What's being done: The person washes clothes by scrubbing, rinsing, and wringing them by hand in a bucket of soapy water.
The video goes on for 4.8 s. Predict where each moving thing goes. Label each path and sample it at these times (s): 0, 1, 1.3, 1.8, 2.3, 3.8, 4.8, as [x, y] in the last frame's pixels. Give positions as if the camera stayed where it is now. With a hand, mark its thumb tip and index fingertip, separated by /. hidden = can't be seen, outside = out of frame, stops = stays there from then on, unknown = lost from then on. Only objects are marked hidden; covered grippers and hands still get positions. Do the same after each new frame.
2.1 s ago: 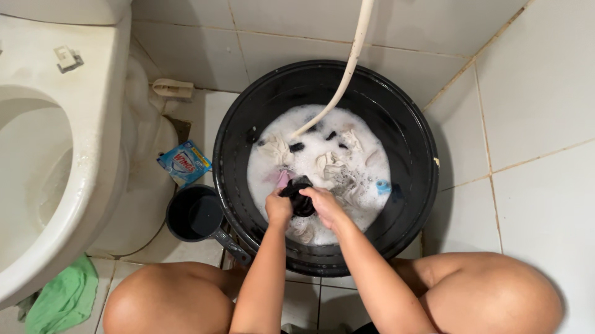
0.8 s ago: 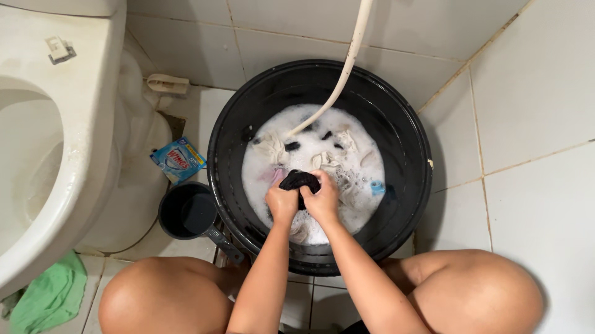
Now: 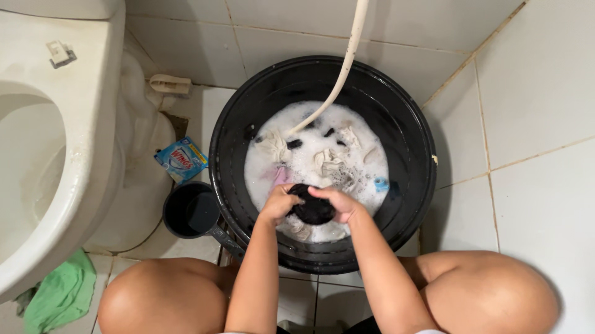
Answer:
black sock: [311, 205] [327, 181] [325, 178] [304, 185] [312, 184] [316, 215] [317, 186]
left hand: [302, 201]/[308, 191] [318, 182]/[312, 170] [302, 166]/[308, 169] [268, 152]/[280, 147] [293, 157]/[279, 160] [304, 224]/[299, 213] [299, 178]/[296, 167]
right hand: [313, 188]/[306, 196] [340, 161]/[324, 167] [350, 161]/[344, 171] [322, 190]/[321, 180] [353, 171]/[342, 175] [332, 212]/[343, 197] [348, 158]/[334, 166]

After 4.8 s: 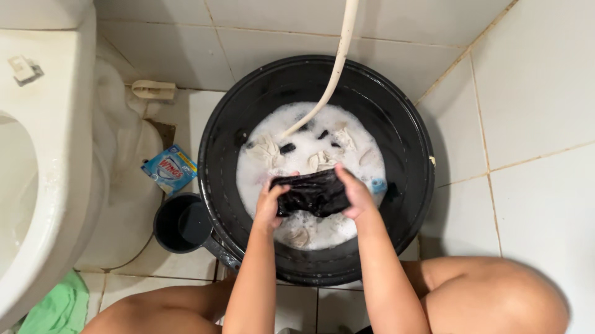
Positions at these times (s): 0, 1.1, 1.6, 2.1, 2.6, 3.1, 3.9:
black sock: [311, 194] [314, 203] [309, 196] [323, 192] [314, 190] [330, 190] [308, 201]
left hand: [293, 187]/[289, 175] [292, 165]/[287, 177] [285, 197]/[281, 193] [336, 179]/[330, 190] [297, 171]/[298, 172] [345, 192]/[336, 186] [319, 199]/[313, 180]
right hand: [343, 163]/[328, 172] [312, 181]/[306, 190] [332, 177]/[326, 173] [334, 175]/[319, 175] [323, 177]/[314, 173] [328, 173]/[319, 167] [327, 175]/[313, 179]

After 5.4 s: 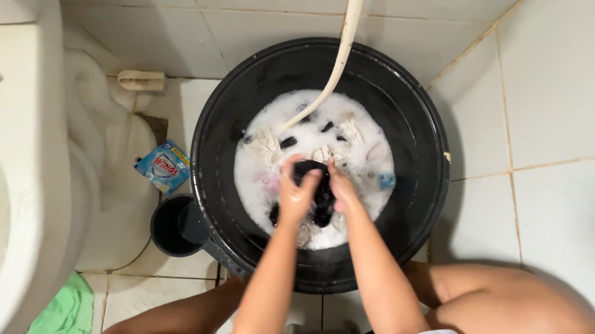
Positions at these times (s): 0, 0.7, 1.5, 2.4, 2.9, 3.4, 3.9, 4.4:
black sock: [318, 190] [314, 201] [317, 197] [327, 189] [316, 186] [324, 207] [321, 197] [333, 184]
left hand: [315, 175]/[305, 162] [309, 167]/[298, 174] [290, 191]/[292, 182] [331, 186]/[324, 192] [299, 199]/[290, 180] [326, 214]/[317, 194] [315, 207]/[301, 185] [345, 188]/[336, 185]
right hand: [331, 164]/[329, 168] [317, 171]/[306, 178] [333, 191]/[323, 171] [329, 174]/[321, 177] [336, 181]/[341, 182] [325, 213]/[329, 191] [340, 194]/[336, 189] [334, 156]/[321, 163]

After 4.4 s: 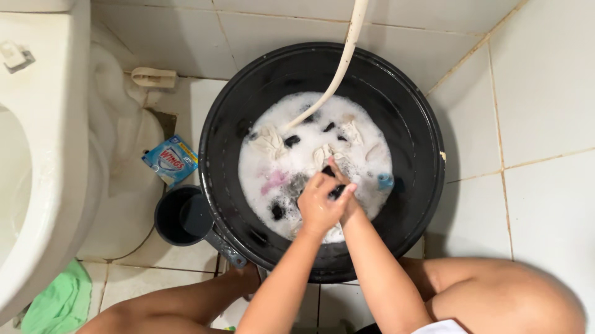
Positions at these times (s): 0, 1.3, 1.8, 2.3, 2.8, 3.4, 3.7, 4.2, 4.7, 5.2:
black sock: [333, 184] [311, 187] [312, 185] [310, 185] [324, 213] [320, 184] [310, 188] [313, 194] [320, 177] [334, 189]
left hand: [345, 187]/[335, 184] [289, 159]/[288, 152] [329, 176]/[328, 181] [289, 173]/[275, 167] [314, 220]/[310, 198] [299, 182]/[304, 167] [341, 180]/[334, 185] [300, 154]/[298, 165] [308, 210]/[302, 189] [353, 187]/[344, 184]
right hand: [335, 158]/[321, 164] [319, 163]/[307, 169] [327, 170]/[313, 166] [338, 175]/[342, 180] [343, 215]/[343, 208] [360, 155]/[332, 170] [339, 157]/[321, 165] [316, 171]/[306, 177] [331, 164]/[328, 157] [338, 165]/[329, 157]

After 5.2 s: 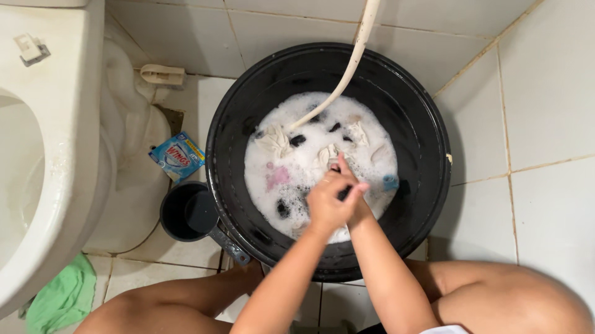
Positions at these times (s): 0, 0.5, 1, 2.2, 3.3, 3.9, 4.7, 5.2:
black sock: [341, 189] [319, 188] [329, 206] [328, 182] [327, 192] [315, 182] [324, 201] [319, 209]
left hand: [362, 186]/[353, 184] [299, 154]/[284, 159] [324, 218]/[320, 205] [338, 173]/[333, 175] [311, 191]/[309, 180] [324, 165]/[319, 171] [307, 209]/[307, 194] [305, 217]/[305, 197]
right hand: [345, 165]/[336, 157] [339, 164]/[322, 176] [335, 213]/[342, 191] [332, 167]/[323, 168] [347, 181]/[342, 183] [323, 169]/[313, 172] [343, 200]/[341, 194] [332, 216]/[335, 197]

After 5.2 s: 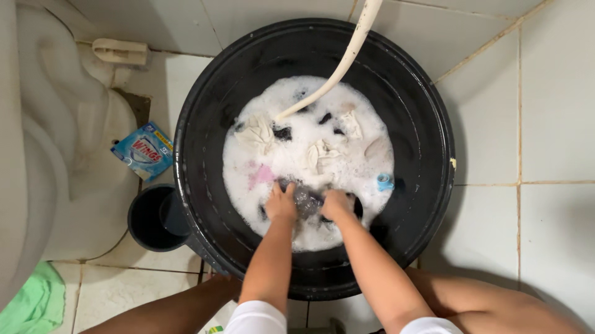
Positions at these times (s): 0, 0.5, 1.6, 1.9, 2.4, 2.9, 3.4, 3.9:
black sock: [308, 201] [312, 180] [308, 194] [306, 196] [312, 196] [313, 184] [304, 180] [311, 197]
left hand: [292, 210]/[292, 188] [291, 163]/[288, 148] [302, 188]/[299, 185] [291, 188]/[282, 173] [295, 184]/[294, 184] [299, 147]/[302, 159] [277, 139]/[266, 146] [310, 213]/[301, 193]
right hand: [321, 209]/[325, 189] [326, 158]/[317, 160] [315, 195]/[315, 189] [323, 194]/[330, 191] [324, 180]/[333, 183] [316, 163]/[307, 166] [317, 162]/[305, 173] [320, 202]/[324, 188]

